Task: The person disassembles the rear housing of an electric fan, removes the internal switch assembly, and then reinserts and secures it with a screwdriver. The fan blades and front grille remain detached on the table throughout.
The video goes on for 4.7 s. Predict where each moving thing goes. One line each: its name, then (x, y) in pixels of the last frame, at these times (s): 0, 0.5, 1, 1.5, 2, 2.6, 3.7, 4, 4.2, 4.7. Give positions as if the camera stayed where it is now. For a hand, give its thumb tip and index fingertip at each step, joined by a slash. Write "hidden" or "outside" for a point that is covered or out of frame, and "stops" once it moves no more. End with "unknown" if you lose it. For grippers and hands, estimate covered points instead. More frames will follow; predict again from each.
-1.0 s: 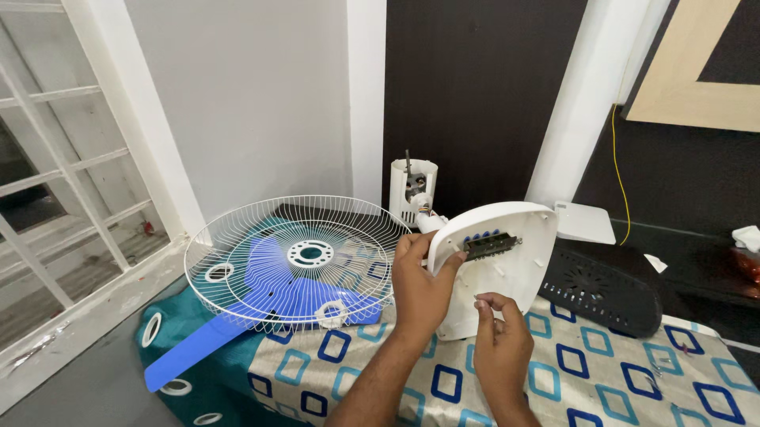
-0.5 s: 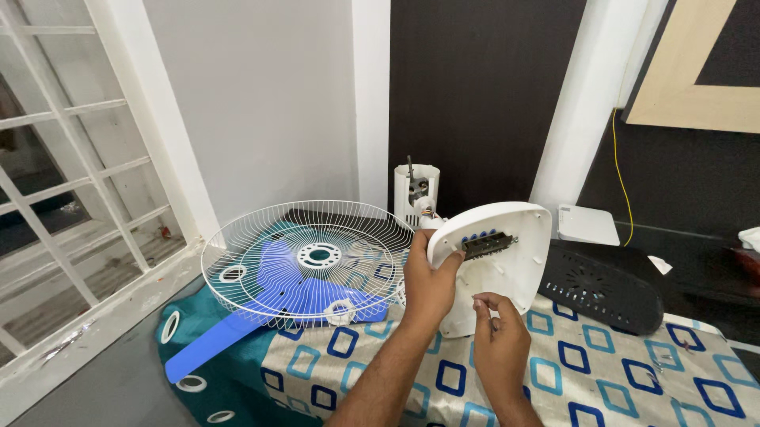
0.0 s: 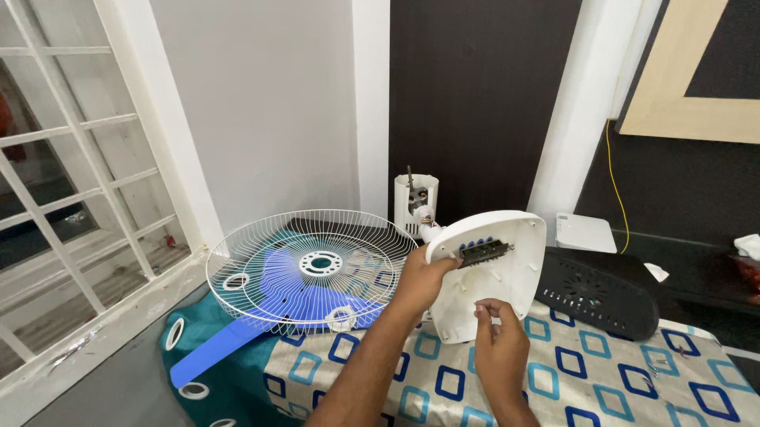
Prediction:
small blue screwdriver: hidden hidden (518, 344) (524, 299) (531, 251) hidden hidden (520, 256) (523, 252) (553, 309)
left hand: (459, 260)/(463, 251) (459, 259)/(464, 252) (457, 266)/(457, 265) (450, 282)/(451, 288) stops
right hand: (480, 308)/(479, 305) (485, 311)/(484, 308) (511, 346)/(514, 345) (517, 244)/(509, 260) (517, 249)/(512, 254) (514, 247)/(516, 254) (515, 246)/(524, 250) (515, 257)/(525, 248) (515, 254)/(524, 250) (539, 313)/(547, 312)

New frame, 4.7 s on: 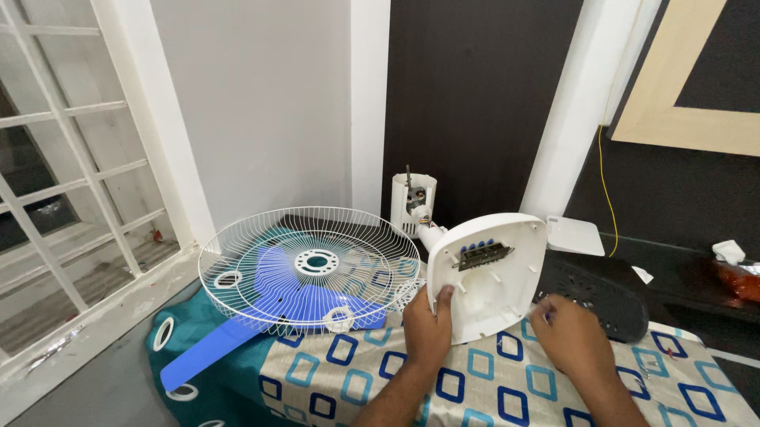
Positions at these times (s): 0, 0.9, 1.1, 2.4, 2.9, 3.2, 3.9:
switch assembly with blue buttons: (483, 254) (481, 254) (482, 255) (494, 267) (485, 267) (481, 258) (474, 255)
small blue screwdriver: (547, 314) (540, 257) (542, 261) hidden (502, 307) (497, 295) (490, 282)
right hand: (534, 318)/(541, 317) (512, 246)/(500, 257) (515, 248)/(501, 260) (496, 282)/(510, 262) (486, 285)/(495, 266) (480, 274)/(491, 256) (475, 270)/(484, 249)

